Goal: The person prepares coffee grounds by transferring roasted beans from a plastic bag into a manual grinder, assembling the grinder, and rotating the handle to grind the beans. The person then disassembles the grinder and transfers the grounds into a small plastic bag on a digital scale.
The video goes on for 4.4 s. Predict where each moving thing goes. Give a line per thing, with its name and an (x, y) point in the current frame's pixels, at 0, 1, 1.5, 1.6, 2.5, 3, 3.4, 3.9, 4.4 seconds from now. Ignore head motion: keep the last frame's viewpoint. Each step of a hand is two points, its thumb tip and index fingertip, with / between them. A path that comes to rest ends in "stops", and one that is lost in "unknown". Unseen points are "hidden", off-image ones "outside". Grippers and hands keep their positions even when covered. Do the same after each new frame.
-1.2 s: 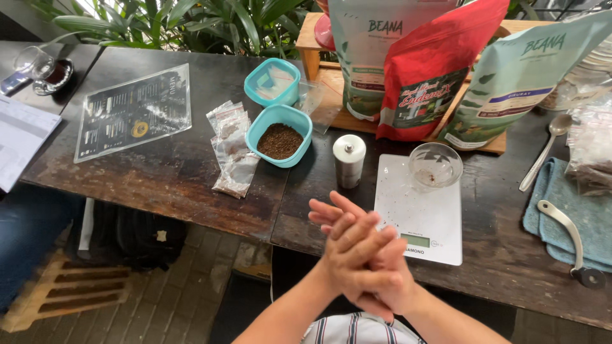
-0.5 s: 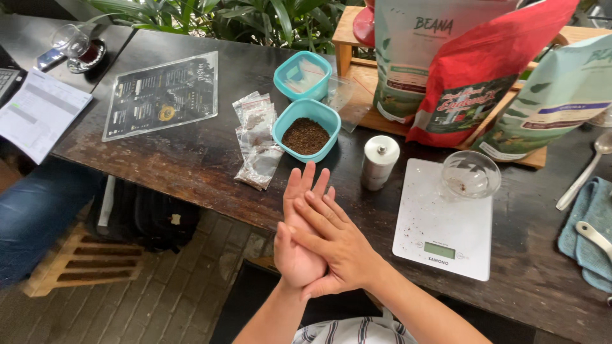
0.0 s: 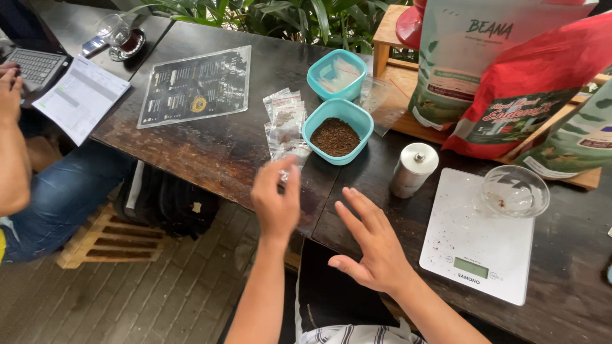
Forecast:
small clear zip bag with red seal: hidden (324, 190) (468, 273) (484, 269) (503, 270) (498, 270) (498, 266) (498, 268) (502, 262)
left hand: (297, 170)/(298, 160) (315, 205)/(304, 205) (459, 278)/(469, 261) (479, 270)/(490, 270) (522, 290)/(519, 275) (512, 285)/(503, 285) (510, 282)/(498, 284) (520, 294)/(497, 288) (523, 290)/(510, 290)
right hand: (330, 264)/(336, 206) (352, 252)/(372, 228) (483, 281)/(478, 276) (496, 278)/(491, 273) (510, 272)/(521, 264) (504, 277)/(515, 265) (508, 274)/(517, 263) (516, 282)/(516, 271) (518, 284)/(519, 271)

